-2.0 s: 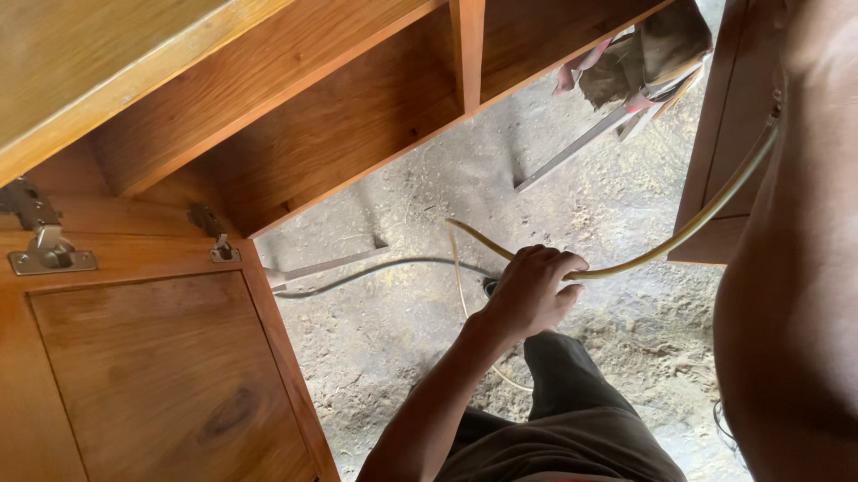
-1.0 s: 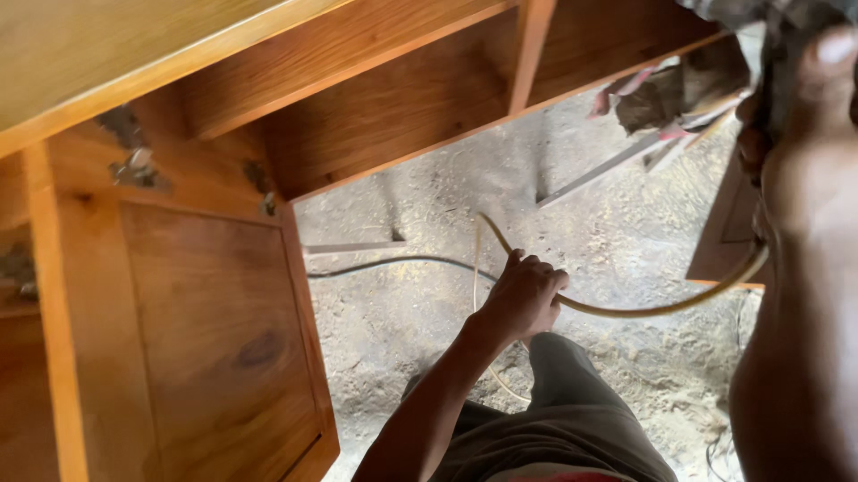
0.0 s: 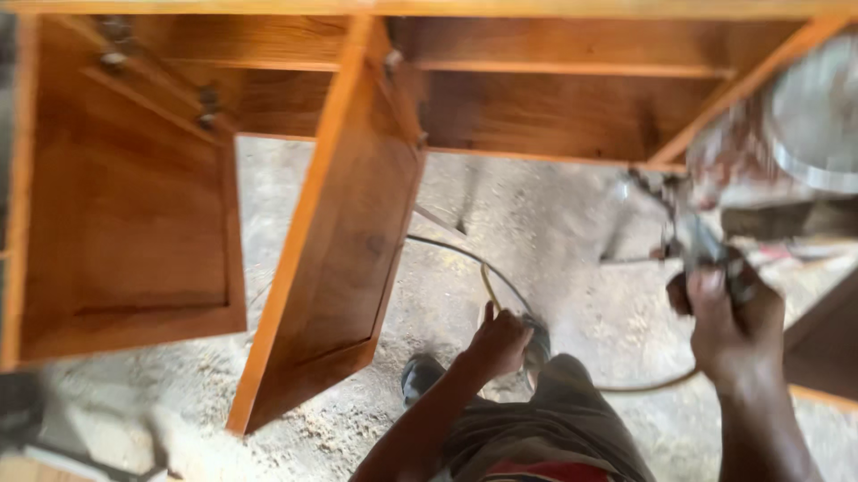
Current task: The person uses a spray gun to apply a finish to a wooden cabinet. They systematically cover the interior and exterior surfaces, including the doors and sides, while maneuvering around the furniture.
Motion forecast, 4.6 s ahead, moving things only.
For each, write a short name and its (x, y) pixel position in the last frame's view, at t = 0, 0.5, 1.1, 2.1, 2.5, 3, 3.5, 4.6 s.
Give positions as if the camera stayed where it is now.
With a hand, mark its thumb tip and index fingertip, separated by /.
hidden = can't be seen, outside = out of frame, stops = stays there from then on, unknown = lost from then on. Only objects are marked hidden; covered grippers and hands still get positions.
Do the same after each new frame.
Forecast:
metal spray gun with paint cup: (711, 228) (556, 280) (490, 386) (700, 280) (734, 381) outside outside (430, 315)
yellowish air hose: (493, 297) (498, 367) (451, 416) (547, 411) (521, 401) (592, 414) (614, 409) (308, 403)
paneled wooden cabinet door: (342, 228) (342, 228) (342, 228) (355, 200) (373, 206) (512, 188) (508, 190) (495, 199)
left hand: (514, 348)/(525, 331) (605, 403)/(610, 361) outside (286, 330)/(299, 322) (367, 307)/(382, 295) (506, 276)/(546, 290) (518, 274)/(542, 283) (288, 396)/(290, 394)
right hand: (705, 257)/(679, 256) (592, 352)/(584, 326) (538, 471)/(533, 439) (678, 347)/(648, 330) (732, 449)/(713, 426) outside/(857, 460) outside (407, 368)/(423, 339)

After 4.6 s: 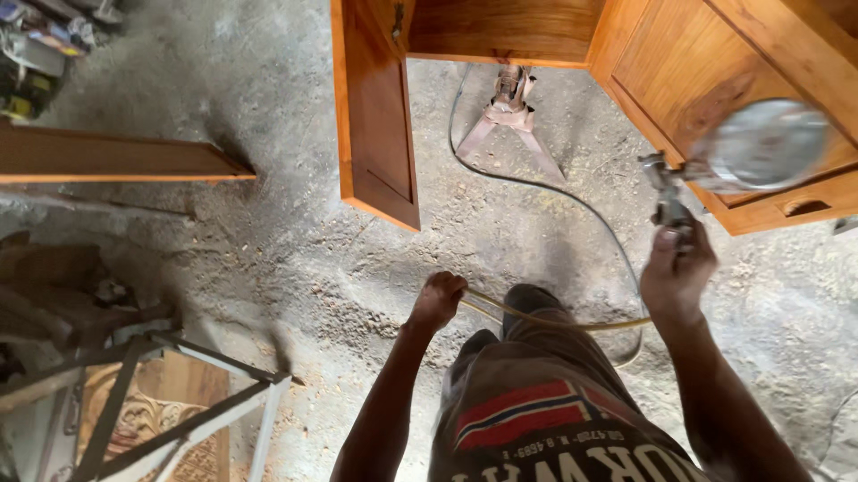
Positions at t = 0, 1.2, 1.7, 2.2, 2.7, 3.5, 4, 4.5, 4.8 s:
metal spray gun with paint cup: (690, 181) (539, 88) (541, 10) (536, 62) outside (569, 143) outside outside outside
yellowish air hose: (483, 297) (453, 272) (461, 273) (462, 280) (485, 269) (479, 284) (465, 259) (482, 286) (487, 280)
left hand: (465, 290)/(465, 289) (448, 279)/(453, 274) (452, 277)/(455, 270) (450, 283)/(456, 274) (469, 270)/(475, 261) (476, 285)/(475, 277) (462, 269)/(462, 255) (478, 289)/(486, 271) (476, 281)/(490, 267)
right hand: (667, 226)/(665, 210) (511, 122)/(549, 108) (501, 55)/(544, 70) (509, 98)/(542, 117) (508, 47)/(579, 35) (557, 179)/(582, 178) outside outside outside

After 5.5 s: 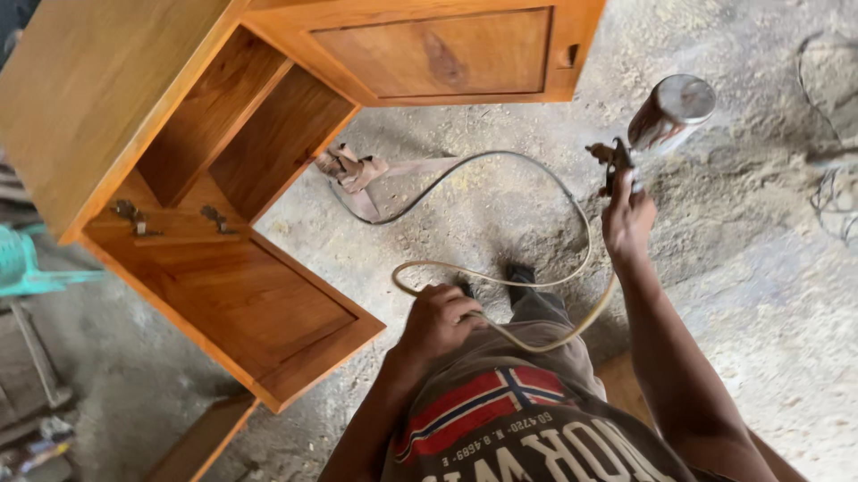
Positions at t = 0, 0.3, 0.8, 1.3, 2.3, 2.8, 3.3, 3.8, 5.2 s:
metal spray gun with paint cup: (637, 145) (621, 174) (525, 144) (435, 136) (424, 138) (450, 137) (484, 143) (500, 140) (546, 158)
yellowish air hose: (489, 323) (526, 325) (473, 338) (381, 311) (469, 309) (483, 305) (489, 302) (486, 307) (519, 307)
left hand: (486, 324)/(474, 310) (524, 323)/(516, 309) (470, 342)/(457, 335) (446, 333)/(436, 328) (463, 315)/(459, 302) (479, 312)/(469, 308) (484, 307)/(476, 301) (482, 311)/(477, 298) (511, 311)/(509, 296)
right hand: (630, 170)/(609, 189) (605, 213)/(621, 200) (516, 176)/(519, 182) (432, 173)/(448, 172) (424, 179)/(450, 144) (454, 180)/(475, 151) (484, 187)/(505, 149) (499, 184)/(522, 146) (543, 199)/(569, 171)

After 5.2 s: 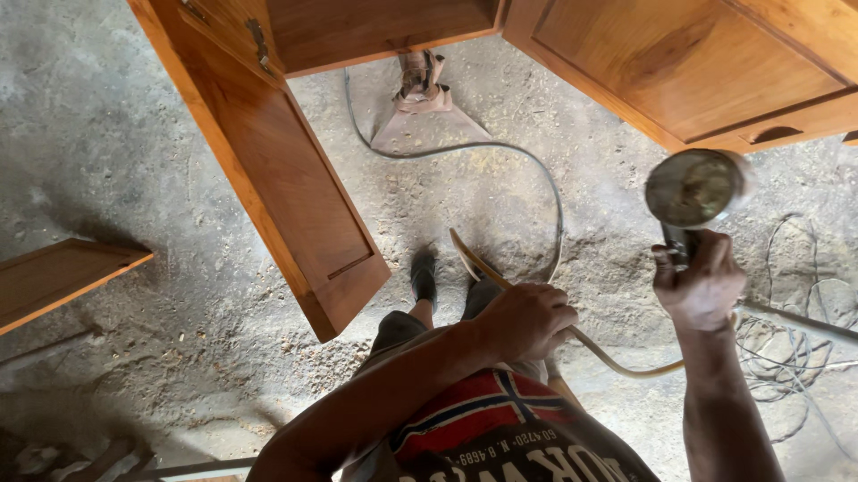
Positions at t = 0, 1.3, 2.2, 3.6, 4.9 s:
metal spray gun with paint cup: (685, 214) (727, 233) (684, 242) (844, 233) outside
yellowish air hose: (579, 336) (590, 341) (585, 351) (492, 322) (530, 335)
left hand: (569, 336)/(572, 320) (583, 342)/(585, 329) (576, 350)/(576, 338) (482, 320)/(492, 305) (523, 337)/(534, 319)
right hand: (664, 251)/(690, 237) (708, 267)/(728, 256) (668, 280)/(689, 277) (754, 248)/(783, 258) (821, 237)/(802, 244)

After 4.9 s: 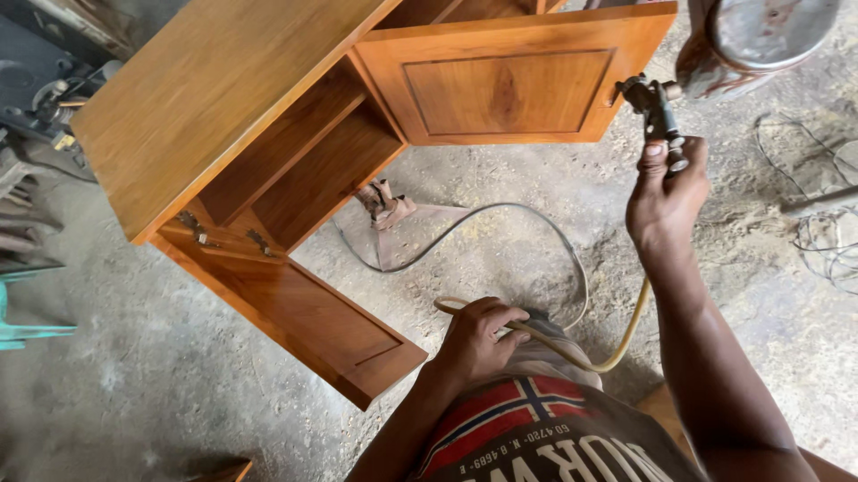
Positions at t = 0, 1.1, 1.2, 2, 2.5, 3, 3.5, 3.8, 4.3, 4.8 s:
metal spray gun with paint cup: (681, 91) (758, 134) (759, 118) (697, 182) (606, 206) (721, 181) (618, 196) (639, 179) (577, 177) (495, 84)
yellowish air hose: (528, 331) (590, 323) (602, 319) (600, 317) (599, 328) (621, 331) (621, 317) (618, 314) (599, 307) (548, 342)
left hand: (525, 336)/(523, 317) (591, 315)/(571, 296) (601, 316)/(579, 287) (593, 325)/(582, 300) (582, 340)/(583, 323) (611, 336)/(612, 320) (615, 322)/(611, 313) (610, 316)/(606, 309) (592, 313)/(589, 306) (543, 348)/(536, 344)
right hand: (656, 140)/(665, 150) (767, 184)/(717, 183) (765, 176)/(722, 168) (687, 223)/(673, 220) (612, 234)/(633, 214) (703, 225)/(718, 189) (631, 216)/(653, 200) (651, 205)/(664, 180) (587, 200)/(604, 178) (510, 133)/(510, 110)

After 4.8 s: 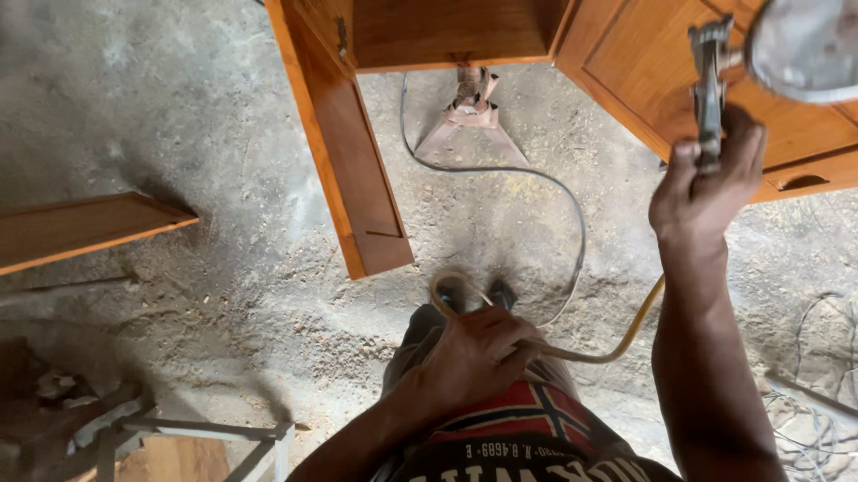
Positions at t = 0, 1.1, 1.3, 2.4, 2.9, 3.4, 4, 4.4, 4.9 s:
metal spray gun with paint cup: (735, 70) (623, 182) (588, 144) (488, 63) outside (420, 58) outside (411, 20) (454, 78)
yellowish air hose: (547, 349) (487, 351) (480, 342) (571, 266) (554, 240) (546, 234) (549, 234) (556, 243) (548, 272)
left hand: (538, 350)/(535, 342) (478, 350)/(479, 337) (470, 346)/(469, 332) (565, 283)/(566, 269) (548, 255)/(539, 246) (542, 249)/(534, 242) (543, 251)/(535, 243) (548, 259)/(536, 248) (531, 284)/(519, 267)
right hand: (694, 137)/(712, 110) (593, 197)/(593, 203) (566, 170)/(567, 177) (500, 102)/(493, 99) (458, 39)/(446, 35) (432, 91)/(446, 88) (447, 8)/(443, 11) (438, 55)/(445, 51) (477, 112)/(480, 124)

